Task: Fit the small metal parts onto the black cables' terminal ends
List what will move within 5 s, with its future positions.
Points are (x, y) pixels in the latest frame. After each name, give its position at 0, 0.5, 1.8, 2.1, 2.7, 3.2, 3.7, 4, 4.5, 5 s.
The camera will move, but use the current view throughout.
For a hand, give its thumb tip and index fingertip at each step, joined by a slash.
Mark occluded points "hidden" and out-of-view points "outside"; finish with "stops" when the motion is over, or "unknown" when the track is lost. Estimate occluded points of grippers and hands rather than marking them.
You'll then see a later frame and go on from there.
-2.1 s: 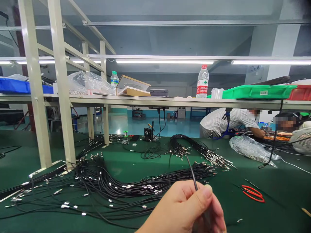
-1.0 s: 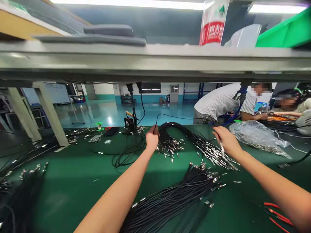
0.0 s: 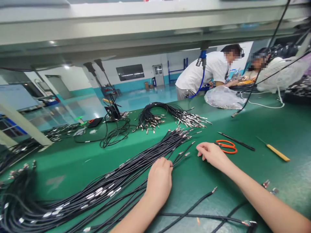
black cable with metal terminals: (138, 197) (148, 191) (142, 194) (142, 195) (141, 195) (141, 197) (185, 187) (194, 217) (176, 198) (176, 198)
black cable with metal terminals: hidden hidden hidden hidden hidden hidden (143, 195) (143, 195) (143, 197) (139, 190)
left hand: (168, 168)/(172, 170) (184, 175)/(186, 167) (184, 166)/(185, 174) (183, 168)/(184, 174) (185, 169)/(185, 170) (185, 169)/(186, 171) (182, 192)/(190, 194) (196, 217)/(197, 216) (181, 172)/(183, 161) (179, 164)/(180, 170)
right hand: (197, 148)/(196, 152) (188, 155)/(190, 162) (184, 159)/(194, 170) (184, 159)/(193, 171) (184, 158)/(192, 171) (185, 159)/(191, 171) (200, 160)/(207, 167) (196, 158)/(187, 149) (193, 159)/(194, 163) (191, 153)/(193, 160)

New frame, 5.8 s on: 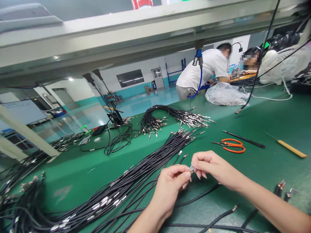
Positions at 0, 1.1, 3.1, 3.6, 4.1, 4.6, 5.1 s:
black cable with metal terminals: (143, 197) outside outside (148, 98) (156, 94) hidden hidden
black cable with metal terminals: hidden hidden outside outside outside (163, 179) (148, 215)
left hand: (192, 173)/(193, 174) (130, 145)/(135, 154) unknown
right hand: (192, 164)/(197, 173) (128, 231)/(126, 194) (241, 138)/(238, 142) unknown

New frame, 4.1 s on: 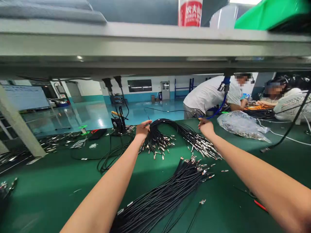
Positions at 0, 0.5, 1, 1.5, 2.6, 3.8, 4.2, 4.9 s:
black cable with metal terminals: (191, 221) outside outside outside outside outside outside outside
left hand: (151, 124)/(152, 123) (164, 168)/(168, 167) outside outside outside outside outside outside
right hand: (197, 119)/(198, 118) (214, 204)/(206, 203) (239, 220)/(231, 221) (240, 223)/outside (245, 229)/outside (246, 232)/outside (244, 232)/outside (240, 229)/outside

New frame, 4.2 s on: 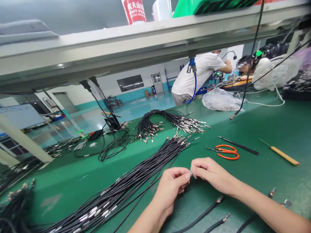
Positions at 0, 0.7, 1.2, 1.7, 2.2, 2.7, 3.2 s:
black cable with metal terminals: (168, 194) (166, 196) (166, 196) (165, 196) (166, 197) (148, 214) (147, 215)
left hand: (192, 175)/(191, 178) (190, 176)/(187, 181) (190, 174)/(190, 176) (191, 176)/(191, 177) (191, 176)/(191, 176) (186, 173)/(189, 172) (187, 173)/(188, 173)
right hand: (192, 169)/(200, 179) (191, 169)/(198, 175) (191, 167)/(197, 174) (192, 168)/(198, 174) (192, 168)/(199, 175) (191, 168)/(195, 173) (191, 169)/(195, 174)

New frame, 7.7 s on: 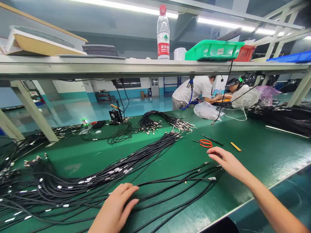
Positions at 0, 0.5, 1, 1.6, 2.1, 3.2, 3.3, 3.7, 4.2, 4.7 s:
black cable with metal terminals: (155, 183) (150, 181) (175, 176) (175, 176) (172, 181) (157, 173) (158, 173) (161, 173) (165, 173) (165, 177)
black cable with metal terminals: (153, 183) (151, 183) (177, 178) (178, 177) (172, 182) (157, 174) (158, 175) (161, 175) (165, 174) (165, 179)
black cable with metal terminals: (158, 194) (183, 190) (198, 177) (200, 177) (189, 182) (169, 174) (170, 174) (172, 175) (177, 176) (177, 181)
left hand: (137, 198)/(141, 191) (193, 171)/(193, 171) (198, 161)/(190, 163) (198, 167)/(188, 166) (198, 168)/(194, 175) (191, 155)/(190, 160) (191, 154)/(190, 159) (189, 146)/(188, 154) (194, 153)/(193, 160) (200, 163)/(196, 165)
right hand: (209, 158)/(206, 158) (211, 175)/(211, 180) (207, 158)/(204, 159) (207, 157)/(207, 160) (206, 156)/(204, 154) (203, 152)/(203, 153) (201, 150)/(202, 151) (210, 145)/(208, 143) (223, 168)/(221, 166) (227, 161)/(225, 161)

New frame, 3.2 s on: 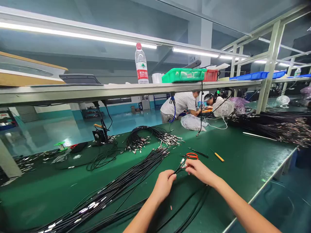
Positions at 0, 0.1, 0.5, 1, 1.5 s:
black cable with metal terminals: (141, 204) (141, 205) (144, 205) (149, 203) (151, 208)
black cable with metal terminals: (141, 206) (141, 207) (144, 207) (149, 205) (151, 210)
black cable with metal terminals: (143, 208) (144, 209) (145, 210) (151, 208) (153, 214)
left hand: (176, 176)/(176, 183) (176, 175)/(176, 181) (172, 166)/(173, 175) (178, 174)/(178, 181) (187, 184)/(184, 187)
right hand: (189, 170)/(189, 171) (186, 169)/(187, 170) (194, 162)/(192, 159) (210, 186)/(209, 184) (214, 176)/(213, 177)

